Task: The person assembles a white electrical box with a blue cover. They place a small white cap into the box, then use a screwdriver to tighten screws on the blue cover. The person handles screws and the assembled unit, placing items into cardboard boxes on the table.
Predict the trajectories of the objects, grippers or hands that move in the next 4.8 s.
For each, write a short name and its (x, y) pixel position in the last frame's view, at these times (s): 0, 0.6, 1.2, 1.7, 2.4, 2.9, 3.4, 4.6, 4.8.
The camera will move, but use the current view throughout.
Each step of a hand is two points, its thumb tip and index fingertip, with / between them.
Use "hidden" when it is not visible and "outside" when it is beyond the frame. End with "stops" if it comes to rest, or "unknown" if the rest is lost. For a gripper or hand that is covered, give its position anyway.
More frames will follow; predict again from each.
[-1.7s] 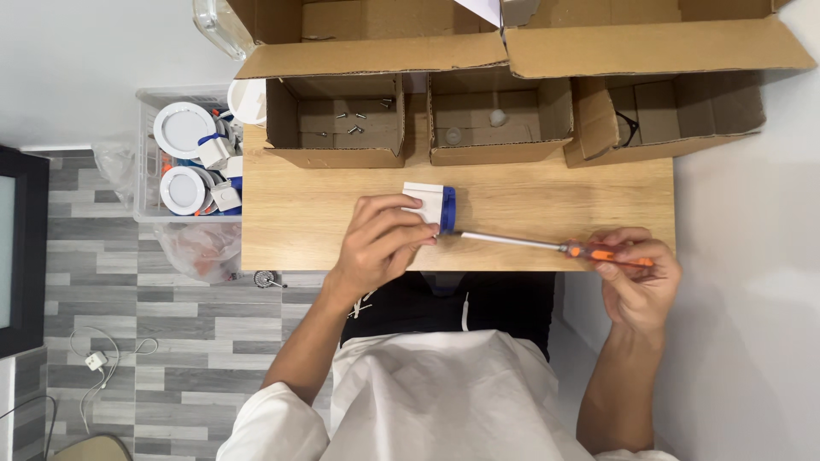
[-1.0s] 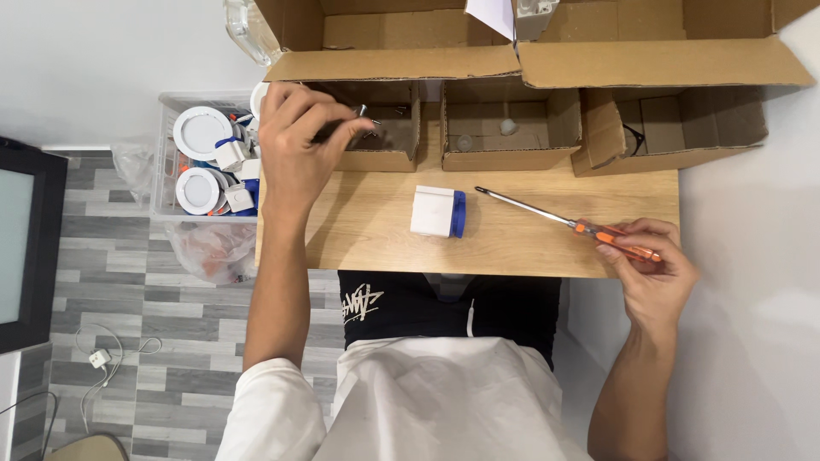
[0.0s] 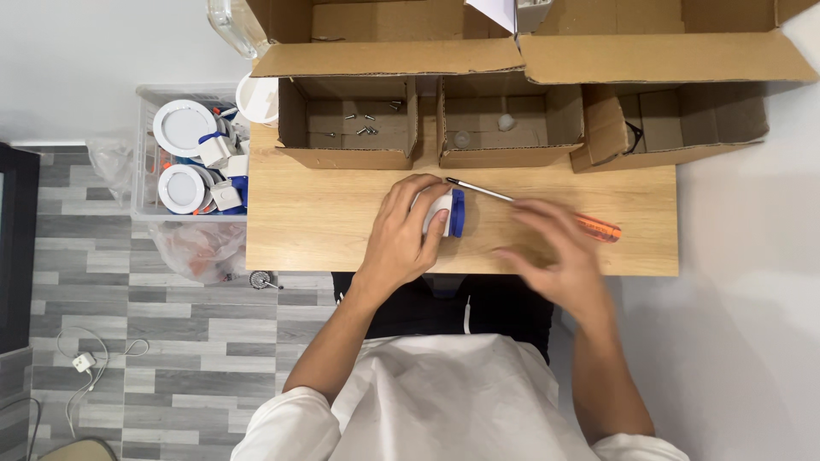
orange-handled screwdriver: (538, 209) (538, 209) (538, 209) (538, 209) (538, 209) (538, 209) (538, 209) (522, 205) (535, 226)
white electrical box: (438, 213) (409, 209) (382, 202) stops
blue socket cover with black terminal block: (457, 213) (454, 217) (459, 230) (467, 244) (477, 238) (475, 235) (477, 231) (464, 206) (462, 210)
black rubber gasket: hidden hidden hidden (455, 233) (518, 184) (671, 130) (672, 120) hidden hidden
left hand: (443, 208)/(448, 187) (411, 207)/(415, 184) (445, 214)/(456, 199) (454, 222)/(466, 226) (487, 172)/(496, 172) (665, 108)/(661, 118) (642, 131)/(625, 131) (456, 229)/(468, 180) (450, 232)/(471, 182)
right hand: (499, 250)/(510, 209) (445, 245)/(456, 186) (448, 253)/(462, 202) (446, 265)/(475, 216) (453, 255)/(490, 214) (455, 258)/(491, 206) (456, 254)/(498, 204) (539, 217)/(531, 204) (552, 240)/(540, 226)

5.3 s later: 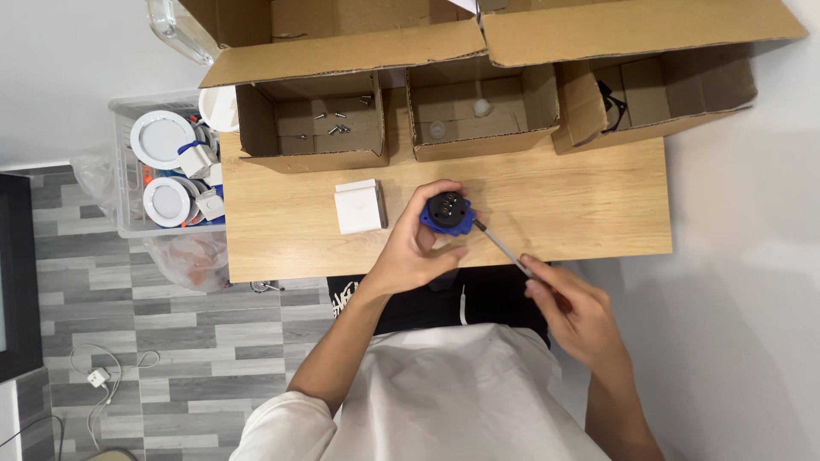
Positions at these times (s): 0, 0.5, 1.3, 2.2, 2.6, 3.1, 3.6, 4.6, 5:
orange-handled screwdriver: (528, 271) (519, 249) (512, 263) (514, 256) (508, 256) (510, 277) (507, 273) (499, 268) (498, 269)
blue socket cover with black terminal block: (447, 213) (443, 222) (446, 239) stops
left hand: (467, 255)/(459, 184) (469, 240)/(460, 205) (459, 248)/(465, 226) (459, 244)/(460, 223) (459, 245)/(461, 223) (454, 248)/(463, 229) (452, 248)/(461, 233) (451, 245)/(457, 225) (449, 246)/(456, 227)
right hand: (534, 285)/(526, 257) (537, 263)/(518, 246) (531, 280)/(509, 262) (533, 269)/(512, 254) (526, 264)/(504, 255) (518, 283)/(497, 266) stops

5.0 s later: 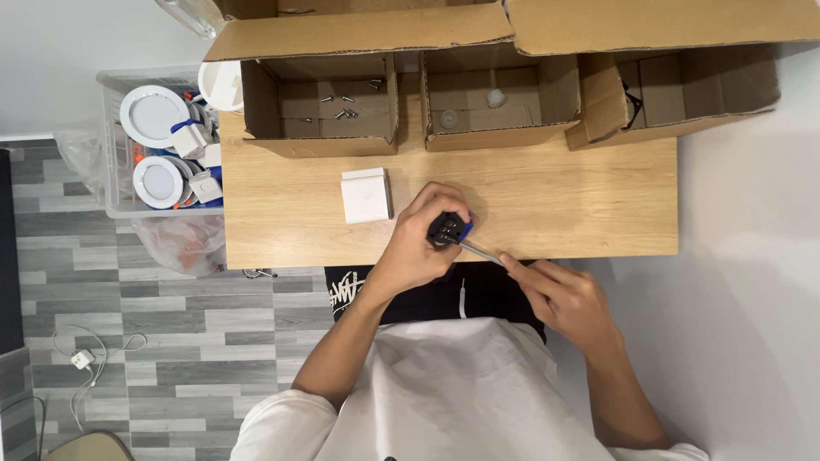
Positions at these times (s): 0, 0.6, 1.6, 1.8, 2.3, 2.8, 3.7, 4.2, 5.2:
orange-handled screwdriver: (505, 264) (520, 270) (540, 188) (540, 189) (548, 184) stops
blue socket cover with black terminal block: (448, 229) (454, 231) (456, 217) (460, 206) (446, 212) (440, 217) (453, 223) stops
left hand: (456, 239)/(466, 220) (464, 242)/(471, 219) (483, 240)/(466, 194) (467, 219)/(467, 186) (421, 191)/(461, 177) (401, 182)/(458, 187) (413, 192)/(471, 237) (412, 189)/(474, 239) (416, 193)/(476, 221)
right hand: (523, 276)/(501, 259) (527, 281)/(510, 259) (549, 196)/(526, 188) (541, 195)/(519, 188) (453, 246)/(460, 192) (438, 245)/(445, 191) (506, 189)/(481, 176) (503, 193)/(481, 187) (477, 231)/(462, 197)

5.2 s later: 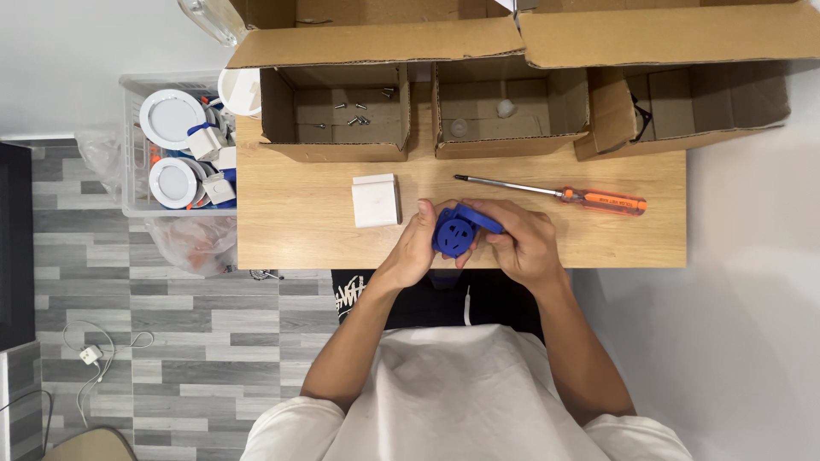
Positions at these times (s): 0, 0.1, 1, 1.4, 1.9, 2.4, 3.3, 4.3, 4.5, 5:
blue socket cover with black terminal block: (459, 232) (459, 232) (454, 230) (446, 233) (463, 223) (471, 219) (469, 207) (468, 210) (471, 208) (472, 203)
left hand: (424, 197)/(483, 227) (424, 197)/(483, 226) (418, 195)/(469, 223) (418, 196)/(465, 211) (458, 227)/(474, 189) (484, 249)/(464, 191) (470, 225)/(465, 193) (451, 212)/(464, 179) (460, 217)/(463, 182) (473, 226)/(463, 183)
right hand: (484, 236)/(470, 202) (485, 239)/(469, 203) (464, 260)/(462, 204) (442, 257)/(456, 200) (477, 239)/(482, 190) (490, 220)/(490, 196) (487, 218)/(491, 179) (482, 220)/(483, 214) (481, 229)/(496, 199) (483, 213)/(492, 183)

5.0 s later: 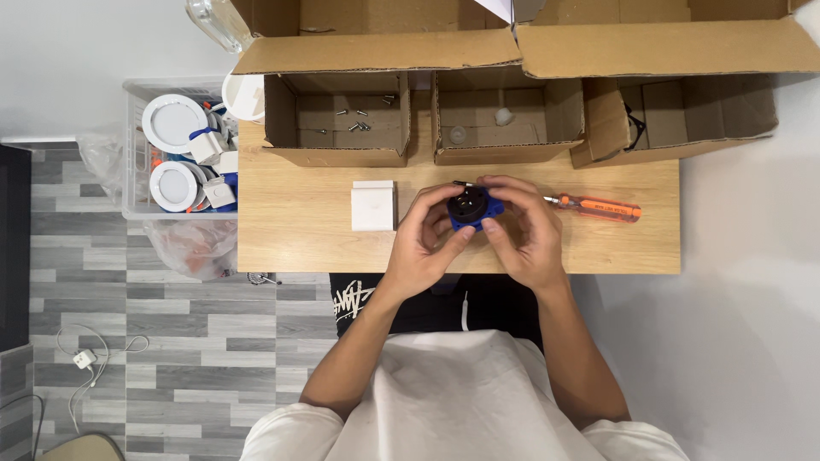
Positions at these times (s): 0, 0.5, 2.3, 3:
white electrical box: (374, 206) (374, 206) (374, 206) (397, 216)
blue socket cover with black terminal block: (473, 207) (470, 207) (393, 20) (393, 20)
right hand: (484, 217)/(492, 189) (482, 220)/(486, 193) (517, 231)/(483, 198) (484, 233)/(472, 196)

